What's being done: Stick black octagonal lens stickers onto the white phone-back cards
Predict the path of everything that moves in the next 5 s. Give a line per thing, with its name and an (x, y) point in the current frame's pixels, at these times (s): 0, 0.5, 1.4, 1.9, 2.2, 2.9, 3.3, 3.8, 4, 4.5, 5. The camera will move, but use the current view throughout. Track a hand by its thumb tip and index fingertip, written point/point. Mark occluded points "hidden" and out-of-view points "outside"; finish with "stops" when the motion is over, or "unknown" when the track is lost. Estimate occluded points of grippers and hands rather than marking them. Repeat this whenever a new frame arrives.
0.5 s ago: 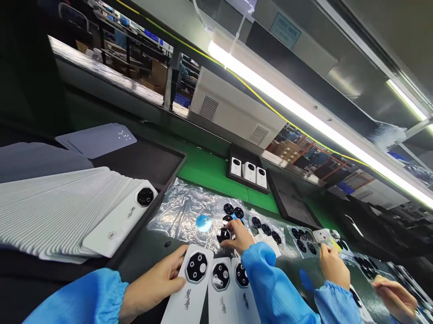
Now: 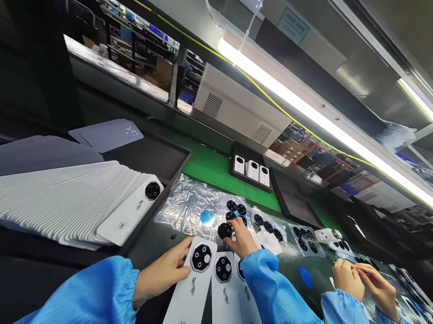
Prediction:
white phone-back card: (194, 283) (192, 284) (194, 281) (195, 286) (194, 284) (194, 286) (191, 286) (187, 290) (186, 290) (187, 290) (184, 299)
black octagonal lens sticker: (225, 231) (230, 231) (221, 256) (210, 259) (205, 260) (204, 260) (203, 260) (201, 263) (201, 263) (201, 263) (202, 270)
left hand: (196, 274)/(209, 247) (193, 271)/(205, 246) (194, 268)/(203, 251) (196, 273)/(209, 252) (196, 273)/(206, 254) (196, 274)/(208, 252) (195, 268)/(206, 251) (200, 256)/(206, 249) (201, 256)/(206, 249) (204, 253)/(206, 252) (211, 278)/(207, 262)
right hand: (226, 239)/(223, 226) (231, 239)/(229, 227) (226, 267)/(223, 250) (215, 276)/(212, 255) (210, 275)/(207, 253) (208, 275)/(205, 255) (203, 276)/(204, 254) (197, 278)/(203, 256) (197, 280)/(204, 256) (215, 258)/(213, 249) (216, 270)/(212, 266)

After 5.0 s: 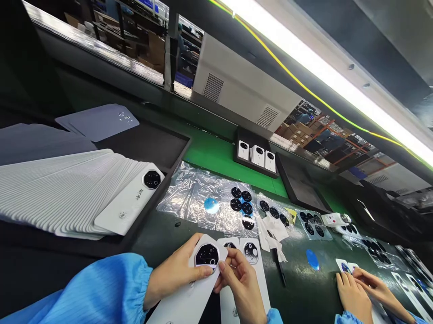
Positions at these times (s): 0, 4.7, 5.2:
white phone-back card: (190, 285) (131, 199) (131, 199)
white phone-back card: (229, 295) (229, 295) (220, 286)
black octagonal lens sticker: (207, 257) (152, 179) (152, 179)
right hand: (221, 259)/(218, 253) (249, 311)/(247, 290) unknown

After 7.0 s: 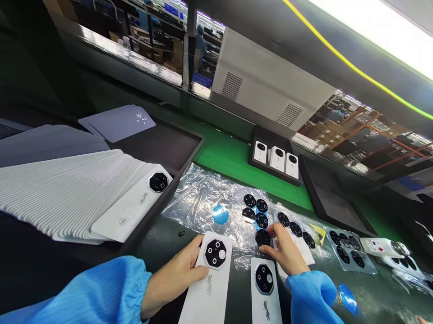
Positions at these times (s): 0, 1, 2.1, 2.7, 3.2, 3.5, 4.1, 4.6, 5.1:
black octagonal lens sticker: (263, 238) (263, 239) (262, 240) (241, 272) (241, 265) (237, 262) (218, 256) stops
left hand: (215, 273)/(218, 249) (209, 273)/(217, 245) (214, 274)/(219, 245) (212, 277)/(221, 253) (210, 276)/(219, 253) (207, 276)/(217, 253) (205, 276)/(215, 256) (205, 277)/(214, 256) (205, 276)/(212, 255)
right hand: (263, 244)/(263, 234) (265, 243)/(258, 228) (264, 247)/(261, 232) (242, 284)/(240, 259) (243, 274)/(241, 253) (238, 274)/(236, 253) (221, 272)/(218, 247) (218, 271)/(217, 247) (216, 273)/(217, 248)

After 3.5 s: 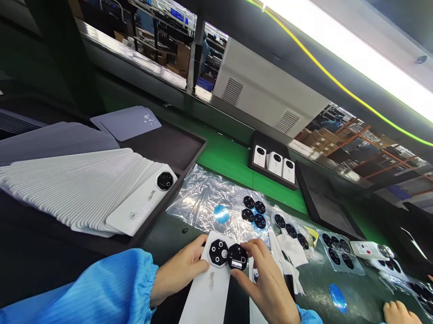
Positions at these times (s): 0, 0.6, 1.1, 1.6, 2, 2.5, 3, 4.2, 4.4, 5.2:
white phone-back card: (208, 280) (209, 280) (209, 280) (208, 279) (208, 280) (200, 284) (200, 282) (201, 291) (202, 292) (196, 308)
black octagonal lens sticker: (237, 257) (220, 252) (219, 252) (219, 253) (218, 253) (216, 257) (215, 257) (217, 264) (219, 266) (207, 286)
left hand: (212, 268)/(220, 248) (209, 268)/(218, 251) (210, 269)/(217, 251) (209, 268)/(215, 250) (206, 268)/(215, 253) (216, 248)/(217, 252) (215, 246)/(214, 252) (226, 265)/(223, 257) (224, 271)/(223, 257) (224, 273)/(208, 265)
right hand: (239, 269)/(237, 249) (222, 266)/(220, 244) (220, 266)/(219, 244) (218, 268)/(219, 245) (217, 268)/(219, 246) (205, 275)/(220, 249) (231, 252)/(225, 242) (233, 260)/(224, 259) (227, 268)/(223, 260) (225, 263)/(216, 286)

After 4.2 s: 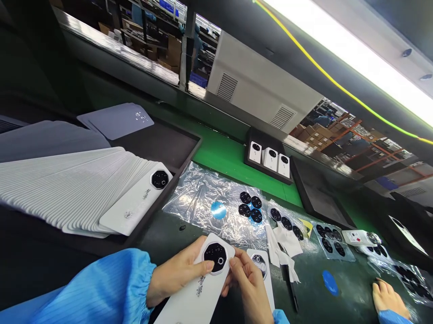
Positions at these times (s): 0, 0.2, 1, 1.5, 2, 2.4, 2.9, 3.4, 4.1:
white phone-back card: (200, 284) (200, 284) (197, 297) (212, 272) (217, 262) (215, 264) stops
black octagonal lens sticker: (215, 257) (216, 259) (206, 277) (219, 247) (224, 240) stops
left hand: (223, 258)/(221, 251) (222, 264)/(221, 251) (221, 266)/(206, 260) (219, 225)/(216, 235) (229, 245)/(230, 235) (230, 242)/(230, 233) (229, 245)/(230, 233) (229, 243)/(229, 235) (228, 245)/(226, 236)
right hand: (230, 253)/(222, 253) (225, 260)/(221, 253) (222, 256)/(215, 279) (224, 267)/(219, 261) (228, 262)/(234, 240) (229, 262)/(237, 240) (228, 262)/(237, 239) (232, 253)/(233, 237) (233, 252)/(231, 238)

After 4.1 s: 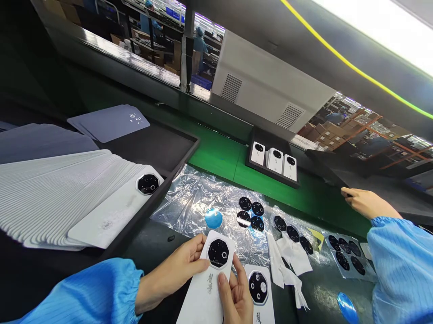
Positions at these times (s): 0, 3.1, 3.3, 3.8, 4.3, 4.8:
white phone-back card: (208, 281) (119, 206) stops
white phone-back card: (260, 299) (203, 276) (194, 263) (198, 260) stops
black octagonal lens sticker: (218, 253) (149, 184) stops
left hand: (217, 264)/(218, 251) (184, 304)/(191, 226) (204, 256)/(195, 215) (209, 251)/(205, 216) stops
right hand: (224, 272)/(227, 252) outside (197, 317)/(190, 312) (243, 223)/(246, 215) stops

